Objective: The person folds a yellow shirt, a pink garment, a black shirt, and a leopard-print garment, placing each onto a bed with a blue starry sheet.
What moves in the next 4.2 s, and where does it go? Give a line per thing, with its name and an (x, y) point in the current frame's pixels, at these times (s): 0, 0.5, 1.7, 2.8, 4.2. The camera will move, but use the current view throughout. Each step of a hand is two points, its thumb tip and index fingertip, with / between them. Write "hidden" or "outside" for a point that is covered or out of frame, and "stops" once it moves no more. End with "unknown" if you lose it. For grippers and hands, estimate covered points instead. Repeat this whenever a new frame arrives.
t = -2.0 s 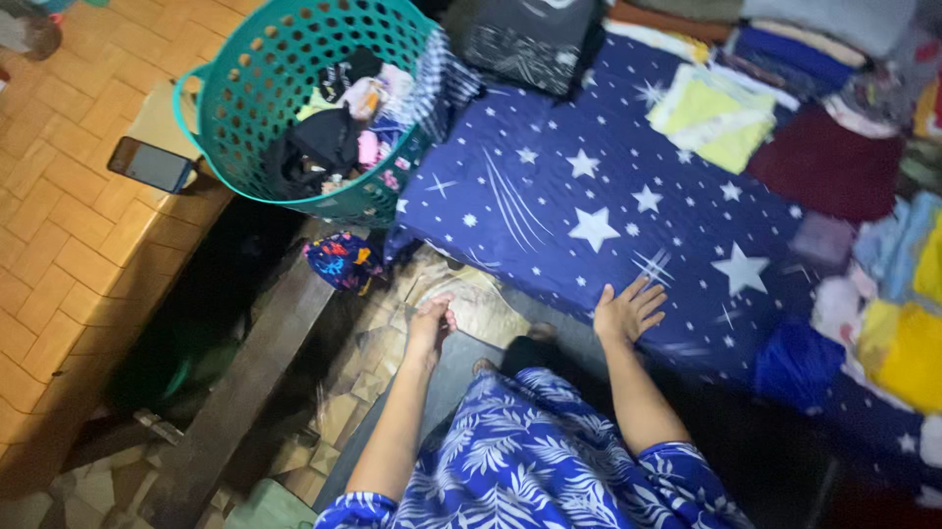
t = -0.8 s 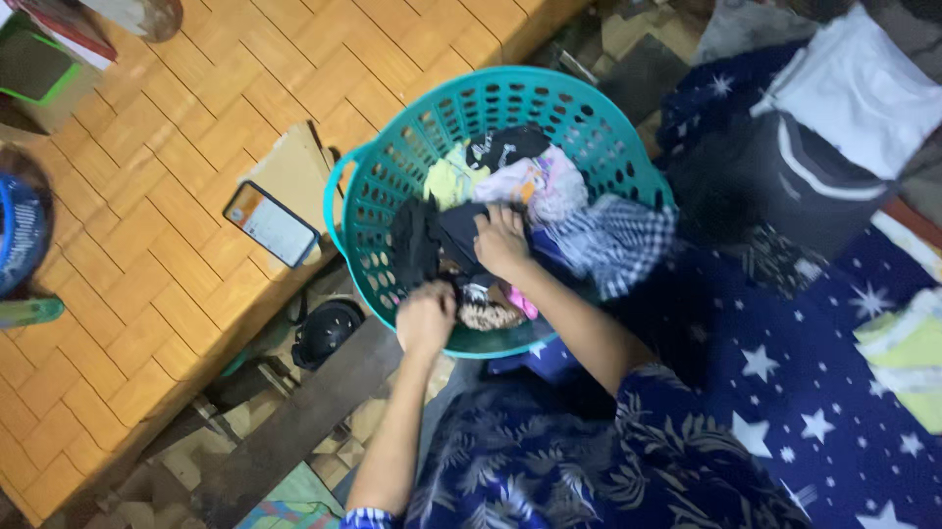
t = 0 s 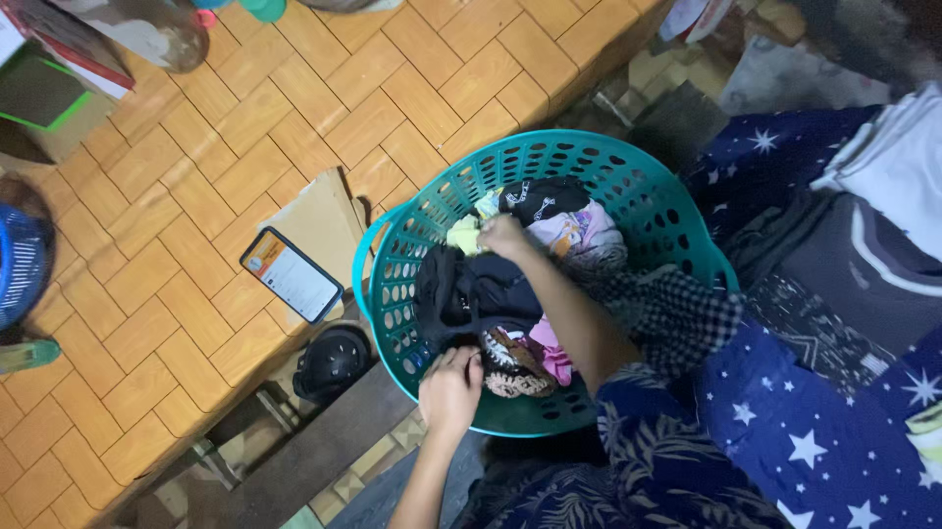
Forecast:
pale yellow printed T-shirt: (468, 232) (507, 303) outside outside outside
left hand: (475, 357)/(474, 352) (504, 330)/(440, 286) outside outside outside
right hand: (477, 237)/(481, 234) (625, 414)/(629, 403) outside outside outside

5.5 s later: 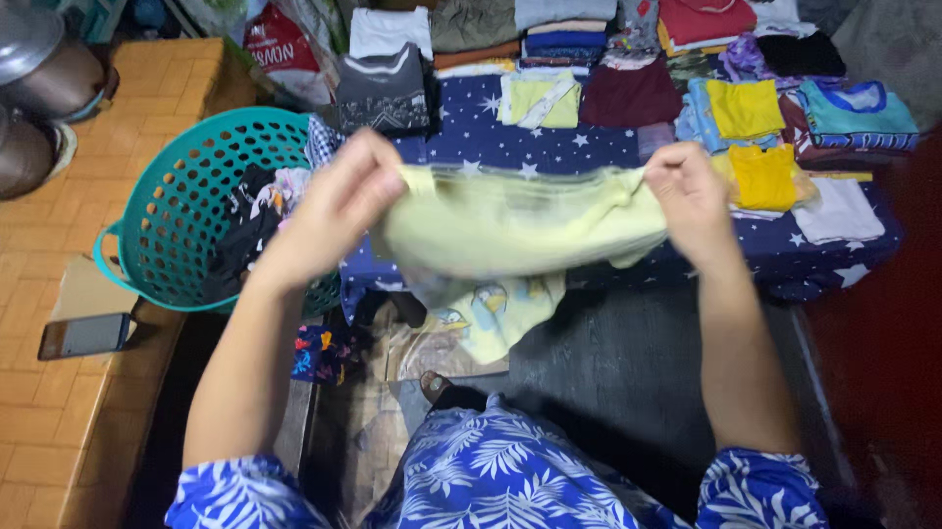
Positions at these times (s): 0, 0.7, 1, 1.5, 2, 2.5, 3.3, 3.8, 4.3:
pale yellow printed T-shirt: (515, 235) (587, 295) (537, 219) (471, 254) (470, 268) (489, 238) (518, 214) (510, 250) (510, 259)
left hand: (392, 181)/(394, 186) (482, 271)/(474, 277) (394, 265)/(394, 272) (360, 263)/(354, 270) (383, 238)/(383, 241) (370, 196)/(364, 189) (420, 252)/(417, 244) (409, 306)/(408, 304) (417, 318)/(399, 324)
right hand: (646, 179)/(651, 177) (677, 191)/(687, 186) (455, 178)/(455, 146) (559, 220)/(571, 214) (544, 230)/(546, 240) (599, 196)/(594, 189) (628, 253)/(626, 252) (623, 272)/(615, 271) (565, 249)/(570, 246)

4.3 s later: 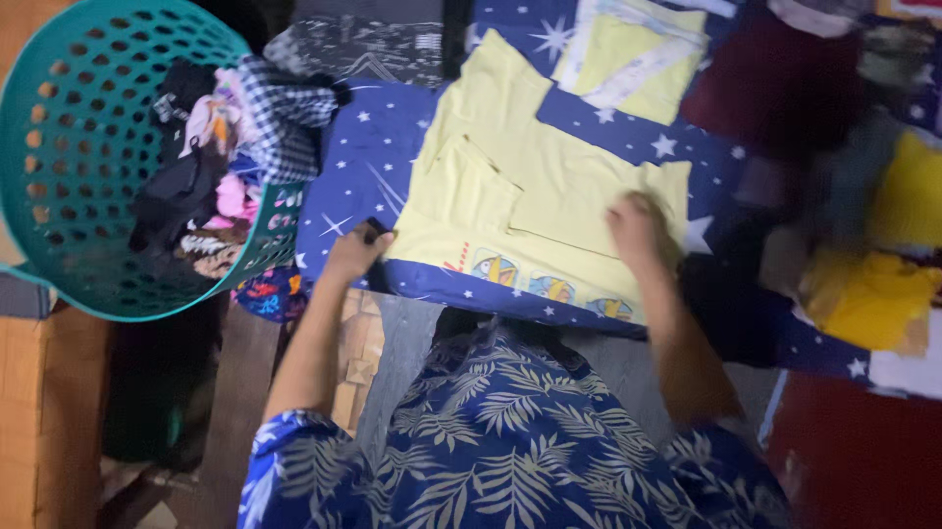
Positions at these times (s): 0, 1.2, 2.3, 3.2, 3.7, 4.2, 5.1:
pale yellow printed T-shirt: (533, 203) (556, 197) (534, 218) (510, 253) (529, 242) (530, 241) (539, 246)
left hand: (393, 238)/(373, 232) (393, 221)/(391, 217) (404, 213)/(408, 206) (404, 209)/(415, 169) (389, 176)/(397, 172) (382, 179)/(394, 175) (541, 257)/(552, 241)
right hand: (610, 216)/(618, 215) (573, 248)/(569, 241) (663, 237)/(667, 234) (457, 254)/(443, 227) (443, 292)/(441, 280) (509, 211)/(502, 210) (665, 266)/(673, 271)

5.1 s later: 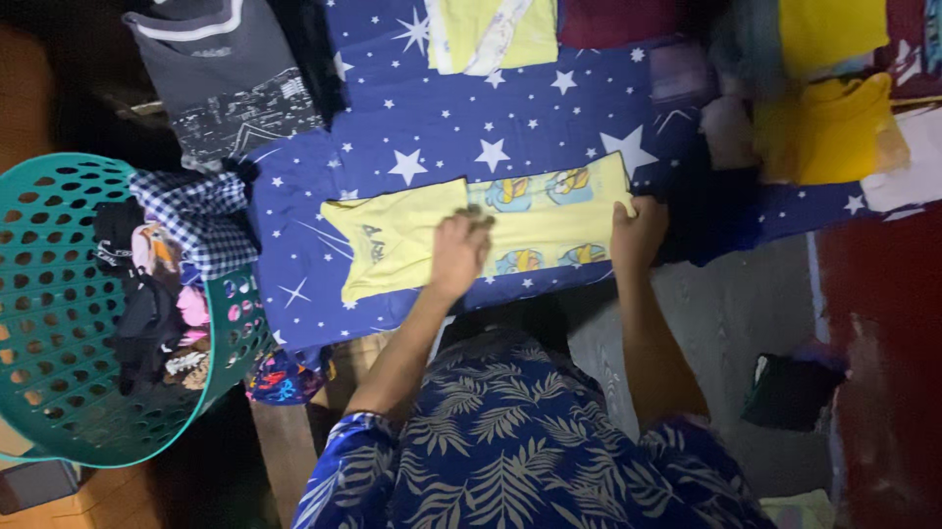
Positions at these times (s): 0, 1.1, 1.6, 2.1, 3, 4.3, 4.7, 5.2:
pale yellow printed T-shirt: (483, 231) (435, 237) (424, 239) (366, 245) (363, 242) (914, 53) outside outside
left hand: (485, 242)/(489, 223) (484, 212)/(492, 203) (472, 241)/(450, 212) (395, 236)/(401, 227) (358, 254)/(353, 242) (658, 36)/(721, 39) outside outside
right hand: (616, 205)/(627, 207) (502, 239)/(517, 215) (518, 234)/(539, 226) (415, 261)/(424, 243) (428, 227)/(434, 224) (857, 121)/(814, 84) outside outside

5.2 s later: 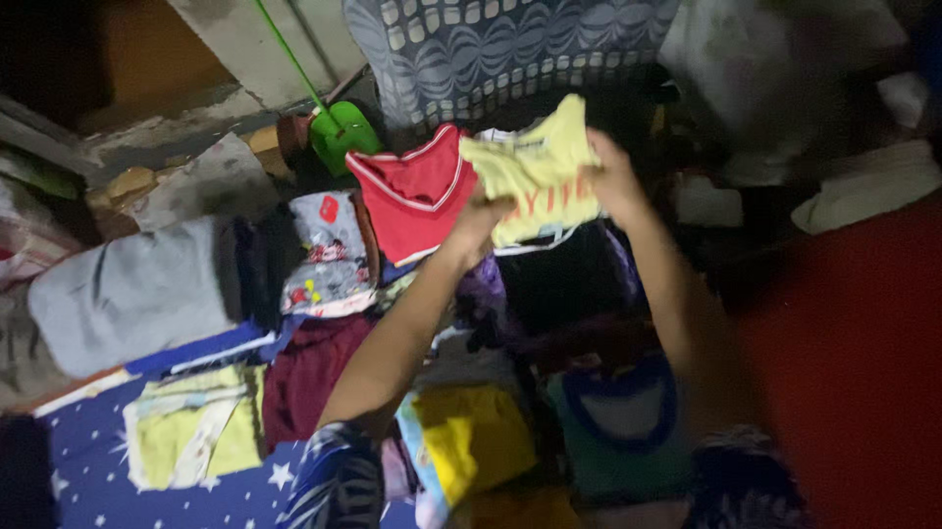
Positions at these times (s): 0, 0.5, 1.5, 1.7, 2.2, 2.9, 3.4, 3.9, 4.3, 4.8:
pale yellow printed T-shirt: (533, 176) (529, 146) (508, 235) (508, 235) hidden hidden hidden hidden hidden hidden
left hand: (514, 205)/(510, 169) (514, 192)/(497, 158) outside/(276, 508) outside outside outside outside outside outside outside
right hand: (579, 169)/(577, 132) (574, 164)/(575, 140) (364, 399)/(354, 373) outside/(294, 516) outside outside outside outside outside outside

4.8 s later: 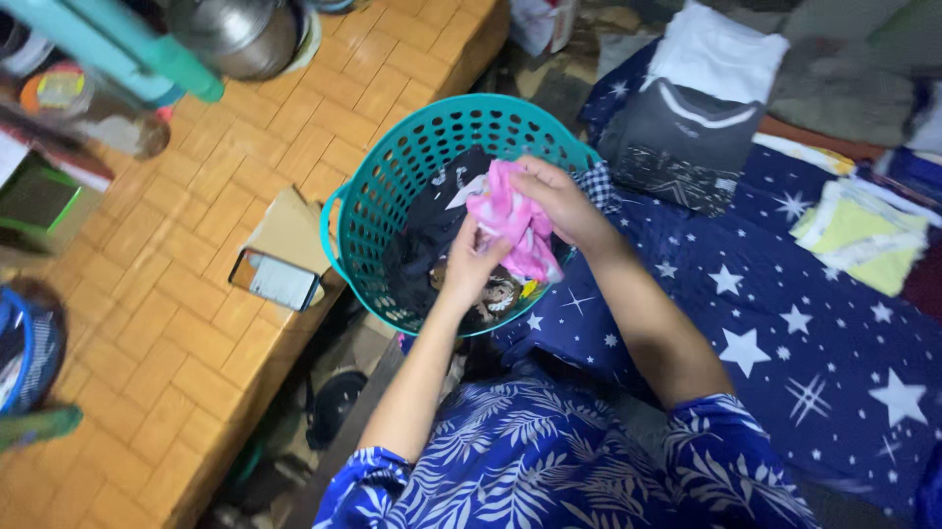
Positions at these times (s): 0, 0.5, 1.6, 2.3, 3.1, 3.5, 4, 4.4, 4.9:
pink underwear: (515, 220) (634, 269) outside outside outside outside outside outside outside
left hand: (506, 243)/(493, 209) (568, 263)/(578, 264) outside/(881, 502) outside/(873, 527) outside outside outside outside outside
right hand: (517, 178)/(504, 171) (708, 222)/(686, 197) outside outside outside outside outside outside outside

